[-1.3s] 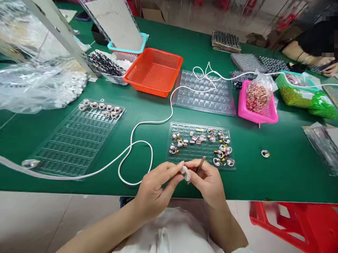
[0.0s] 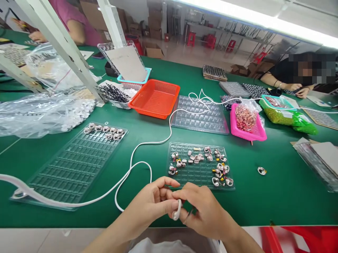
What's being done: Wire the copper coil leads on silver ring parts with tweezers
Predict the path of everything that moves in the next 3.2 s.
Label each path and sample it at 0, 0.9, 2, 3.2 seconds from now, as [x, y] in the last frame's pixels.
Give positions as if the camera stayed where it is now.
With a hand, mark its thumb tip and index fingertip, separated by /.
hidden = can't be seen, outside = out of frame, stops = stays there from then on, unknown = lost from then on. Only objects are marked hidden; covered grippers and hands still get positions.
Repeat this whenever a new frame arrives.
metal tweezers: [189, 214] [200, 209] [179, 206] [189, 228]
silver ring part with coil leads: [177, 209] [184, 208] [174, 196] [180, 206]
left hand: [182, 201]/[180, 188] [186, 218]/[188, 189] [175, 188]/[171, 193] [183, 212]/[187, 195]
right hand: [178, 211]/[171, 201] [179, 208]/[172, 210] [180, 201]/[173, 184] [181, 214]/[174, 203]

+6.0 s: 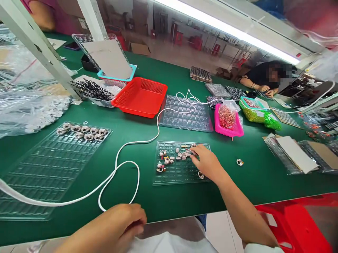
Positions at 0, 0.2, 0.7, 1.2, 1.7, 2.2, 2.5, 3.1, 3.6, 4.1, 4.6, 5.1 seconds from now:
metal tweezers: hidden hidden hidden hidden [184, 181] [185, 185] [186, 185] [185, 182] [178, 181] [183, 184] [179, 190] [179, 188]
silver ring part with coil leads: [167, 161] [167, 161] [166, 161] [172, 172] [167, 186] [167, 186] [167, 184] [167, 185] [165, 184] [162, 184] [164, 187] [162, 194]
left hand: [141, 230]/[138, 239] [147, 210]/[150, 213] [160, 186]/[163, 187] [158, 183]/[162, 173] [165, 186]/[168, 179] [163, 183]/[165, 177] [163, 186]/[163, 184] [163, 188]/[167, 182] [163, 187]/[165, 182] [162, 186]/[164, 185] [163, 188]/[165, 186] [165, 192]/[165, 191]
right hand: [193, 156]/[189, 153] [188, 154]/[185, 150] [167, 167]/[164, 157] [173, 170]/[173, 168] [173, 185]/[171, 182] [173, 190]/[171, 183] [173, 186]/[172, 181] [172, 183]/[171, 182] [171, 179]/[168, 183] [168, 189]/[171, 180] [167, 194]/[163, 188] [167, 196]/[161, 186]

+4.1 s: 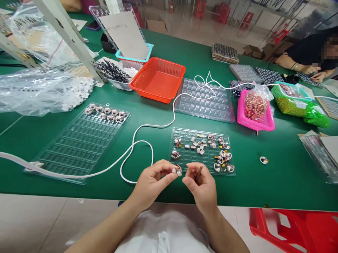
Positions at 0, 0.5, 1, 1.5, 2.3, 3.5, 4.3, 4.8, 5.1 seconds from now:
metal tweezers: [198, 175] [195, 181] [194, 179] [197, 177] [194, 180] [192, 179] [192, 172] stops
silver ring part with coil leads: [177, 171] [179, 175] [177, 182] [182, 179] [181, 180] [182, 175] [182, 175] [182, 172] [182, 169]
left hand: [177, 173]/[178, 173] [178, 175]/[180, 174] [180, 181]/[180, 179] [180, 178]/[182, 172] [180, 176]/[182, 175] [183, 175]/[182, 169] [181, 168]/[180, 166] stops
right hand: [183, 177]/[185, 169] [181, 182]/[178, 176] [182, 184]/[176, 173] [184, 182]/[181, 180] [182, 185]/[181, 178] [186, 179]/[182, 174] [184, 174]/[181, 173] [183, 173]/[181, 170] [185, 172]/[182, 170]

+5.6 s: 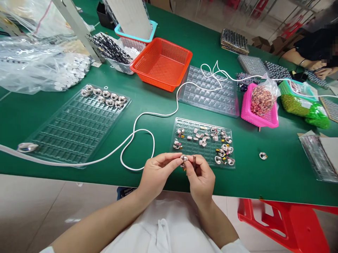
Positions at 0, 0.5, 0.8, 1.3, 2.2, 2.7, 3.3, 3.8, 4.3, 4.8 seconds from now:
metal tweezers: [194, 164] [195, 165] [194, 167] [194, 171] [196, 165] [195, 169] [193, 165] [193, 163] [197, 163] [198, 163]
silver ring part with coil leads: [184, 160] [185, 161] [184, 161] [183, 163] [185, 162] [184, 164] [186, 167] [185, 166] [186, 167] [187, 170]
left hand: [183, 159]/[183, 156] [184, 162]/[183, 159] [183, 161]/[183, 158] [182, 160]/[181, 160] [184, 163]/[187, 161] [182, 165]/[184, 162] [181, 167]/[185, 166] [180, 167]/[184, 166] [180, 166]/[184, 164] [181, 171]/[185, 170]

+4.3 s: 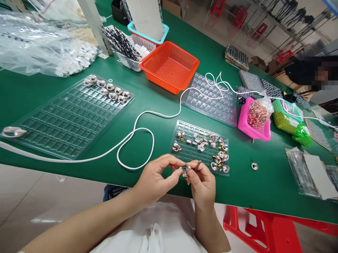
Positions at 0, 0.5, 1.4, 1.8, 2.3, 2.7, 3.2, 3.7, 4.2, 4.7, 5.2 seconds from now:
metal tweezers: [196, 167] [197, 168] [197, 182] [181, 182] [188, 183] [193, 173] [191, 170] [191, 175] [194, 172] stops
silver ring part with coil leads: [186, 171] [186, 173] [184, 168] [183, 169] [181, 171] [181, 169] [183, 166] [183, 165] [184, 168] [184, 172] [185, 172]
left hand: [180, 169]/[184, 167] [180, 174]/[185, 173] [185, 163]/[184, 162] [183, 164]/[183, 162] [182, 165]/[181, 164] [183, 165]/[181, 163] [183, 164]/[182, 162] [181, 163]/[184, 161] [182, 170]/[185, 167] [181, 173]/[184, 172] [181, 173]/[186, 172]
right hand: [188, 171]/[187, 166] [189, 172]/[188, 168] [185, 175]/[184, 170] [185, 180]/[175, 174] [183, 180]/[180, 175] [183, 172]/[183, 166] [183, 171]/[183, 166] [183, 171]/[183, 166] [186, 172]/[185, 169] stops

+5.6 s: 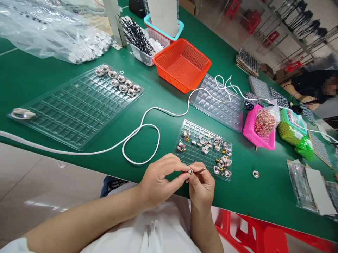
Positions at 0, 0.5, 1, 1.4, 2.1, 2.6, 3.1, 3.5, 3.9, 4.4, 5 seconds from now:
metal tweezers: [198, 172] [197, 173] [193, 181] [191, 187] [192, 201] [197, 186] [196, 182] [203, 175] [197, 172] [196, 173] [202, 173]
silver ring part with coil leads: [191, 171] [190, 172] [182, 180] [179, 188] [187, 183] [186, 181] [181, 188] [181, 188] [185, 188] [186, 182] [185, 170]
left hand: [188, 173]/[193, 173] [186, 174]/[196, 174] [182, 180]/[183, 175] [178, 192]/[175, 185] [185, 187]/[191, 182] [178, 183]/[187, 176] [182, 188]/[183, 185] [176, 186]/[188, 192] [175, 183]/[202, 189] [179, 177]/[199, 179] [188, 167]/[186, 165]
right hand: [191, 174]/[191, 171] [189, 174]/[189, 171] [183, 181]/[181, 177] [179, 191]/[177, 185] [192, 186]/[193, 181] [190, 181]/[190, 180] [183, 183]/[180, 180] [193, 176]/[187, 171] [191, 178]/[183, 181] [186, 180]/[184, 182] [192, 169]/[189, 173]

